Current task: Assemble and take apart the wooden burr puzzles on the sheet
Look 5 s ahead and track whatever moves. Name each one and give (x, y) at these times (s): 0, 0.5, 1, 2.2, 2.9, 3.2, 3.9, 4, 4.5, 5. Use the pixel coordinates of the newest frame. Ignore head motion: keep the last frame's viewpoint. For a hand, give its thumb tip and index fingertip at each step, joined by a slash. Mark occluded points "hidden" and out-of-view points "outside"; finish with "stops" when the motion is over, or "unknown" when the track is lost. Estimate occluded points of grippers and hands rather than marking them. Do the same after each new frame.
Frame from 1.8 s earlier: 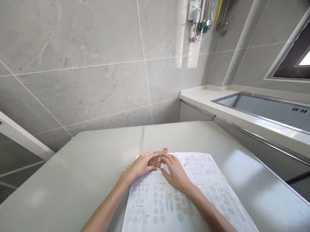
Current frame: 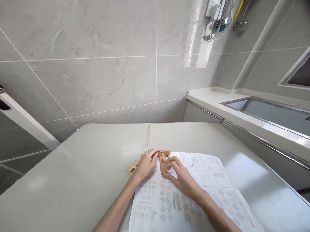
brown slotted wooden puzzle slat: (163, 152) (164, 152) (163, 153) (164, 154) (166, 151) (166, 151) (172, 154) stops
brown notched wooden puzzle slat: (163, 164) (163, 164) (164, 164) (165, 164) (167, 163) (168, 162) (169, 155) (169, 155) (168, 153) (167, 153)
left hand: (157, 153)/(163, 151) (157, 154)/(164, 152) (158, 155)/(166, 153) (157, 157)/(168, 155) (156, 156)/(168, 152) (158, 156)/(168, 154) (164, 159)/(171, 156) (164, 160)/(172, 156) (164, 163)/(174, 156) (163, 163)/(173, 157)
right hand: (166, 173)/(167, 172) (167, 172)/(168, 172) (167, 172)/(168, 172) (167, 170)/(170, 168) (167, 165)/(166, 169) (168, 161)/(168, 169) (170, 158)/(172, 168) stops

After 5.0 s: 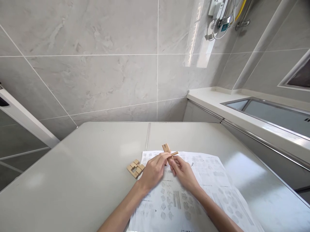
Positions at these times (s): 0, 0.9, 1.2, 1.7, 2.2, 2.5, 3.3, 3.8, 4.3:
brown slotted wooden puzzle slat: (172, 155) (172, 155) (163, 152) (158, 151) (162, 153) (167, 155) (168, 156) (167, 159) (168, 160)
brown notched wooden puzzle slat: (168, 151) (168, 151) (160, 151) (154, 150) (158, 152) (162, 154) (164, 155) (164, 155) (170, 159)
brown C-notched wooden puzzle slat: hidden hidden (165, 160) (165, 159) (172, 153) (174, 149) (173, 151) (170, 155) (174, 156)
left hand: (164, 161)/(173, 155) (166, 153)/(168, 153) (159, 148)/(164, 152) (154, 146)/(159, 151) (158, 148)/(161, 154) (163, 151)/(166, 156) (165, 153)/(168, 156) (166, 153)/(164, 150) (173, 162)/(166, 146)
right hand: (171, 159)/(171, 166) (171, 159)/(169, 164) (170, 161)/(168, 158) (165, 166)/(166, 152) (171, 158)/(175, 150) (178, 153)/(176, 149) (175, 156)/(172, 148) (172, 157)/(168, 153) (177, 154)/(168, 153)

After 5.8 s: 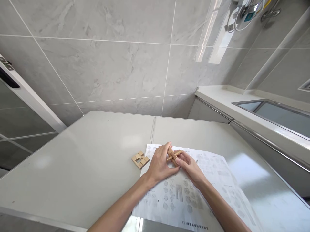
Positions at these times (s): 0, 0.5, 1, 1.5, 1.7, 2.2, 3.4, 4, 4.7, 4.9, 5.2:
brown slotted wooden puzzle slat: (173, 156) (190, 147) (224, 159) (220, 155) stops
brown notched wooden puzzle slat: (172, 155) (188, 146) (226, 159) (222, 154) stops
brown C-notched wooden puzzle slat: (174, 157) (190, 147) (228, 161) (221, 155) stops
pale notched wooden puzzle bar: (144, 157) (144, 157) (144, 157) (144, 157) (144, 157) (145, 155) (179, 160) (183, 153) (180, 158) (178, 161) (162, 139)
pale notched wooden puzzle bar: (137, 162) (137, 162) (137, 162) (137, 162) (137, 162) (139, 161) (172, 153) (173, 152) (166, 144) stops
pale notched wooden bar marked 2: (140, 159) (140, 159) (140, 159) (140, 159) (140, 159) (141, 159) (175, 161) stops
left hand: (177, 166)/(174, 144) (182, 171)/(176, 145) (183, 179)/(185, 165) (181, 175)/(185, 166) (169, 165)/(173, 155) (148, 159)/(142, 147) (179, 167)/(174, 151) (180, 169)/(175, 153) (173, 157)/(170, 148) (177, 158)/(179, 161) (162, 139)/(165, 140)
right hand: (175, 159)/(173, 155) (195, 148)/(192, 147) (224, 159)/(230, 159) (219, 156)/(232, 154) (216, 171)/(218, 161) (182, 162)/(178, 159) (179, 168)/(181, 166) (188, 157)/(183, 155) (189, 162)/(183, 159) (187, 164)/(180, 161) (183, 164)/(179, 157)

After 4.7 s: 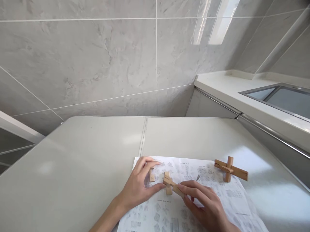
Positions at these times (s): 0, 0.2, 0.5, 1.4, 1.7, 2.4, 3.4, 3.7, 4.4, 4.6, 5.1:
pale notched wooden puzzle bar: (174, 187) (171, 193) (149, 160) (143, 154) (147, 157) (158, 167) (159, 172) (159, 172) (159, 171) (154, 166) (155, 168)
pale notched wooden puzzle bar: (152, 173) (150, 173) (150, 173) (149, 157) (141, 162) (151, 162) (154, 166) (154, 166) (153, 167) (150, 161) (151, 162)
left hand: (165, 185)/(162, 167) (170, 191)/(173, 188) (148, 161)/(154, 159) (140, 157)/(144, 150) (146, 163)/(154, 158) (159, 172)/(162, 164) (167, 182)/(159, 161) (167, 182)/(159, 161) (165, 181)/(157, 160) (160, 172)/(152, 156) (162, 174)/(153, 157)
right hand: (187, 192)/(178, 190) (184, 197)/(174, 195) (179, 193)/(174, 183) (158, 164)/(155, 163) (151, 164)/(147, 162) (160, 159)/(159, 160) (161, 162)/(160, 165) (161, 162)/(160, 165) (161, 161)/(159, 162) (165, 163)/(164, 165) (168, 178)/(167, 179)

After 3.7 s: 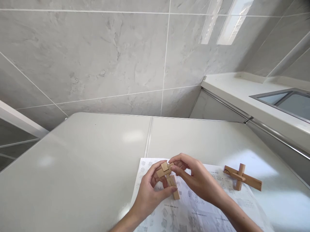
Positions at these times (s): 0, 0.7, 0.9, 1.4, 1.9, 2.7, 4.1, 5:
pale notched wooden puzzle bar: (168, 175) (167, 174) (163, 168) (163, 170) (164, 171) (170, 181) (172, 184) (169, 179)
pale notched wooden puzzle bar: (165, 169) (164, 169) (161, 163) (161, 164) (162, 165) (166, 174) (167, 178) (166, 172)
pale notched wooden bar marked 2: (175, 189) (175, 189) (175, 189) (175, 189) (182, 174) (175, 176) (173, 180) (170, 173)
left hand: (177, 187)/(167, 163) (176, 184)/(165, 162) (170, 175)/(160, 157) (172, 177)/(161, 158) (172, 179)/(162, 160) (181, 191)/(170, 168) (180, 197)/(173, 169) (177, 190)/(169, 167)
right hand: (171, 164)/(169, 167) (171, 163)/(168, 164) (174, 166)/(172, 167) (176, 180)/(174, 182) (185, 171)/(184, 174) (179, 174)/(184, 184) (176, 179)/(182, 188) (177, 168)/(177, 170)

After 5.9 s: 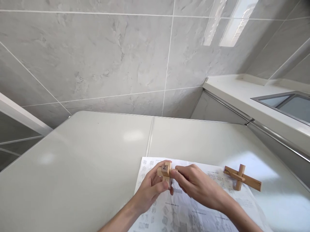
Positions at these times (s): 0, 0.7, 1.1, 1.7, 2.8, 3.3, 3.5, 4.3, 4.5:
brown slotted wooden puzzle slat: (240, 177) (240, 177) (240, 177) (240, 177) (240, 177) (240, 177) (243, 165) (247, 167) (248, 167)
brown C-notched wooden puzzle slat: (240, 178) (240, 178) (240, 178) (240, 178) (240, 178) (240, 178) (240, 172) (243, 172) (244, 172)
pale notched wooden puzzle bar: (167, 175) (167, 171) (173, 169) (221, 159) stops
pale notched wooden puzzle bar: (165, 171) (165, 172) (171, 168) (222, 159) stops
pale notched wooden bar marked 2: (165, 169) (166, 171) (173, 167) (222, 161) stops
left hand: (170, 184)/(174, 166) (172, 184)/(172, 161) (173, 178)/(172, 157) (179, 178)/(177, 171) (179, 174)/(178, 177) stops
right hand: (170, 168)/(182, 192) (171, 167)/(187, 190) (178, 164)/(180, 188) (216, 163)/(212, 171) (208, 169)/(206, 185) (237, 163)/(234, 182) (244, 162)/(239, 181) (245, 163)/(243, 179) (246, 163)/(241, 172)

